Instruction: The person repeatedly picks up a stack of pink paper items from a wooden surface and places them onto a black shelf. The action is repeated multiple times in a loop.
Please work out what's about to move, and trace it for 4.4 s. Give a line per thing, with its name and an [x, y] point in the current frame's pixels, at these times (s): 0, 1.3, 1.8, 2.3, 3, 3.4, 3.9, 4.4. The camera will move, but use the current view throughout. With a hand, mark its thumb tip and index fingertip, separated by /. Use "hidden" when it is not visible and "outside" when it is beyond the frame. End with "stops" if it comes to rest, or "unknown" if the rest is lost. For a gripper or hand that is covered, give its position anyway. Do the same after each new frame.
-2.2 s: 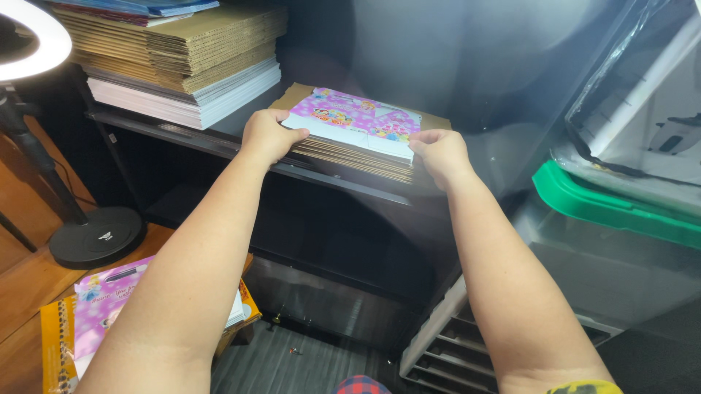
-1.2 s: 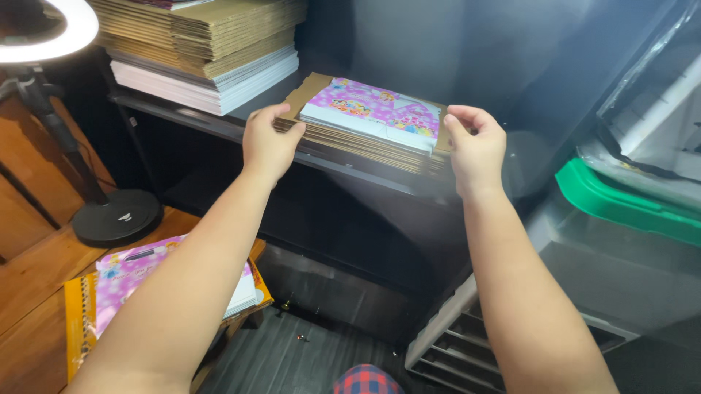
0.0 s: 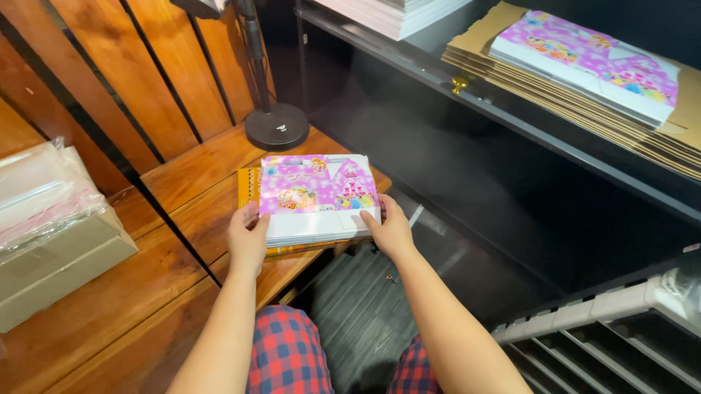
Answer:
pink princess flat gift box: [320, 196] [307, 195] [309, 196] [310, 190] [309, 180] [304, 178] [341, 130] [558, 19]
left hand: [269, 216]/[255, 204] [264, 206]/[263, 204] [270, 211]/[264, 210] [269, 218]/[256, 205] [261, 216]/[250, 202] [255, 217]/[242, 201] [272, 183]/[258, 158] [420, 85]/[398, 39]
right hand: [358, 213]/[376, 196] [352, 214]/[373, 198] [350, 218]/[373, 199] [361, 212]/[376, 198] [375, 205]/[375, 192] [375, 202]/[376, 188] [431, 173]/[436, 156] [623, 108]/[641, 87]

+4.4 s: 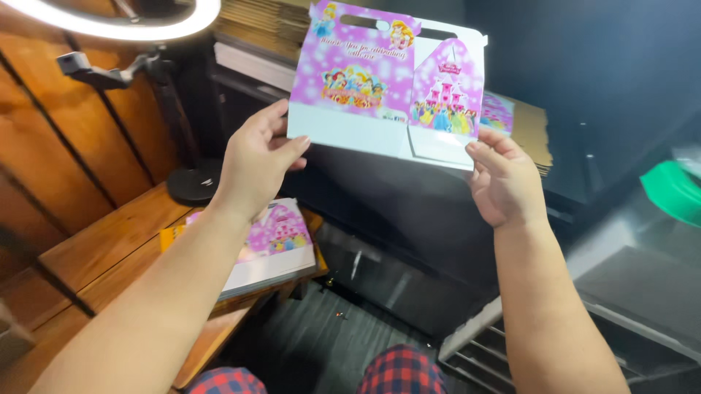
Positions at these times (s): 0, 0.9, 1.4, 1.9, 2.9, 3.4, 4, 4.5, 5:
pink princess flat gift box: [388, 88] [456, 70] [452, 89] [448, 104] stops
left hand: [311, 137]/[290, 101] [395, 82]/[375, 60] [399, 94]/[383, 78] [392, 103]/[379, 92] [387, 101]/[368, 93] [282, 202]/[278, 186] [183, 272]/[176, 265] [196, 274]/[183, 267] [198, 274]/[184, 266]
right hand: [462, 141]/[470, 126] [506, 110]/[516, 103] [500, 120]/[509, 116] [502, 134]/[508, 131] [521, 130]/[521, 124] [512, 138]/[513, 135] [318, 242]/[320, 233] [285, 258]/[307, 238] [284, 259]/[305, 240]

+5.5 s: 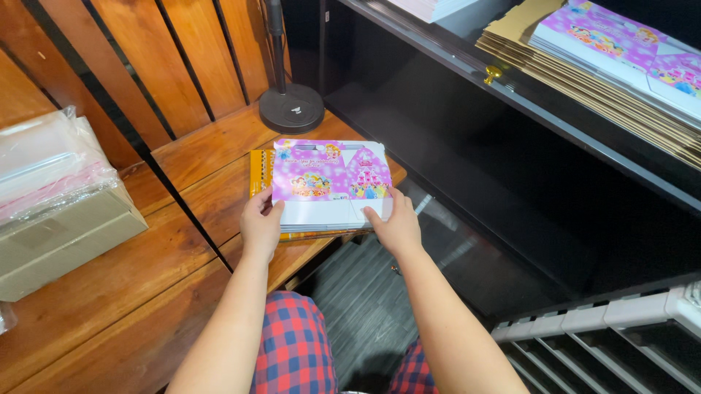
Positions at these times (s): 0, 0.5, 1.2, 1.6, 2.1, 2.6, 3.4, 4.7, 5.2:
pink princess flat gift box: [332, 183] [332, 181] [333, 180] [330, 173] [337, 161] [466, 92] outside [654, 43] [644, 50]
left hand: [283, 203]/[272, 190] [284, 202]/[271, 187] [290, 199]/[272, 183] [281, 200]/[264, 181] [275, 192]/[256, 169] [320, 142]/[301, 106] outside [554, 37]/[535, 18] [554, 43]/[541, 26]
right hand: [365, 209]/[390, 190] [365, 209]/[390, 192] [365, 208]/[390, 190] [378, 197]/[397, 181] [401, 187]/[406, 165] [521, 152]/[536, 115] outside outside outside

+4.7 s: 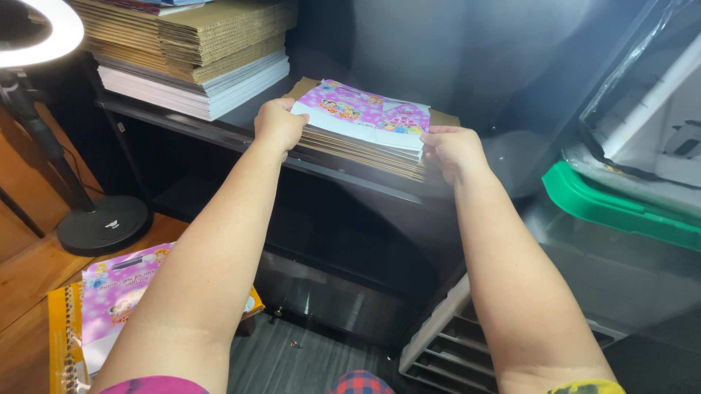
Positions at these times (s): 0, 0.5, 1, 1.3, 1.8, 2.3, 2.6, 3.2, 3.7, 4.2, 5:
pink princess flat gift box: [118, 295] [118, 295] [118, 295] [118, 295] [118, 295] [118, 295] [118, 295] [118, 295] [109, 312] [109, 307] [86, 300]
left hand: [307, 117]/[291, 105] [309, 121]/[297, 110] [309, 122]/[297, 112] [270, 134]/[259, 118] [110, 308]/[81, 291] [90, 344]/[67, 330] [106, 343]/[75, 330] [107, 342]/[73, 332] [97, 337]/[70, 323] [101, 328]/[79, 319] [87, 335]/[60, 322]
right hand: [418, 141]/[425, 135] [422, 147]/[424, 140] [426, 148]/[427, 142] [436, 128]/[440, 119] [307, 231]/[306, 223] [224, 298]/[239, 276] [220, 295]/[237, 274] [212, 299]/[234, 276] [208, 308]/[234, 276] [210, 307]/[235, 275] [223, 282]/[224, 260]

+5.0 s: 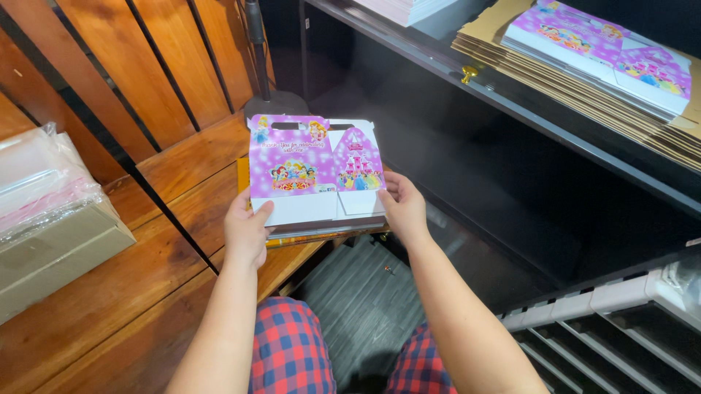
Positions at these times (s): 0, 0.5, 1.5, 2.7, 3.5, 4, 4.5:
pink princess flat gift box: [317, 171] [341, 144] outside [614, 44] [605, 49] stops
left hand: [271, 202]/[253, 186] [272, 183]/[255, 159] outside [534, 37]/[515, 20] [531, 45]/[513, 31] [532, 37]/[512, 16] [347, 170]/[336, 152]
right hand: [378, 193]/[381, 174] [419, 174]/[423, 141] outside [677, 96]/[697, 83] [677, 104]/[688, 97] outside [599, 137]/[607, 119]

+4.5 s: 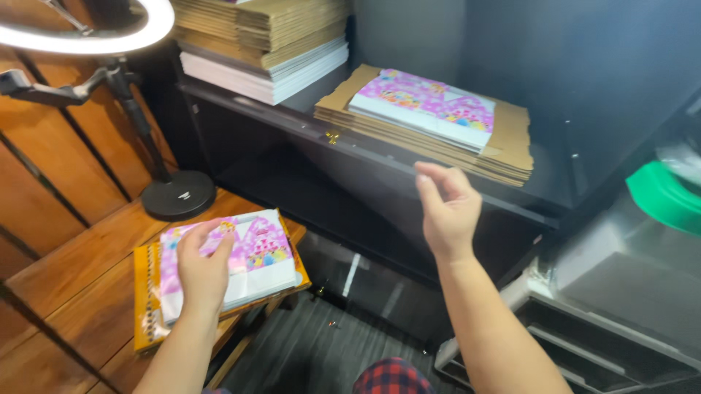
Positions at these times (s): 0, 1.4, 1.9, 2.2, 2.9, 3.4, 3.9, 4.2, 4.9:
pink princess flat gift box: [235, 260] [235, 260] [235, 260] [235, 260] [206, 261] [205, 257] [197, 249] [194, 239] [297, 132]
left hand: [233, 238]/[218, 223] [175, 300]/[155, 287] [168, 301]/[154, 288] [170, 301]/[153, 287] [172, 292]/[157, 276] [174, 291]/[154, 277] [163, 292]/[141, 277] [157, 286]/[134, 269] [235, 191]/[203, 155]
right hand: [419, 176]/[419, 161] [268, 271]/[287, 251] [265, 273]/[285, 252] [263, 277]/[284, 252] [264, 276]/[286, 251] [270, 273]/[293, 249] [279, 258]/[286, 238] [284, 248]/[285, 231] [401, 176]/[406, 151]

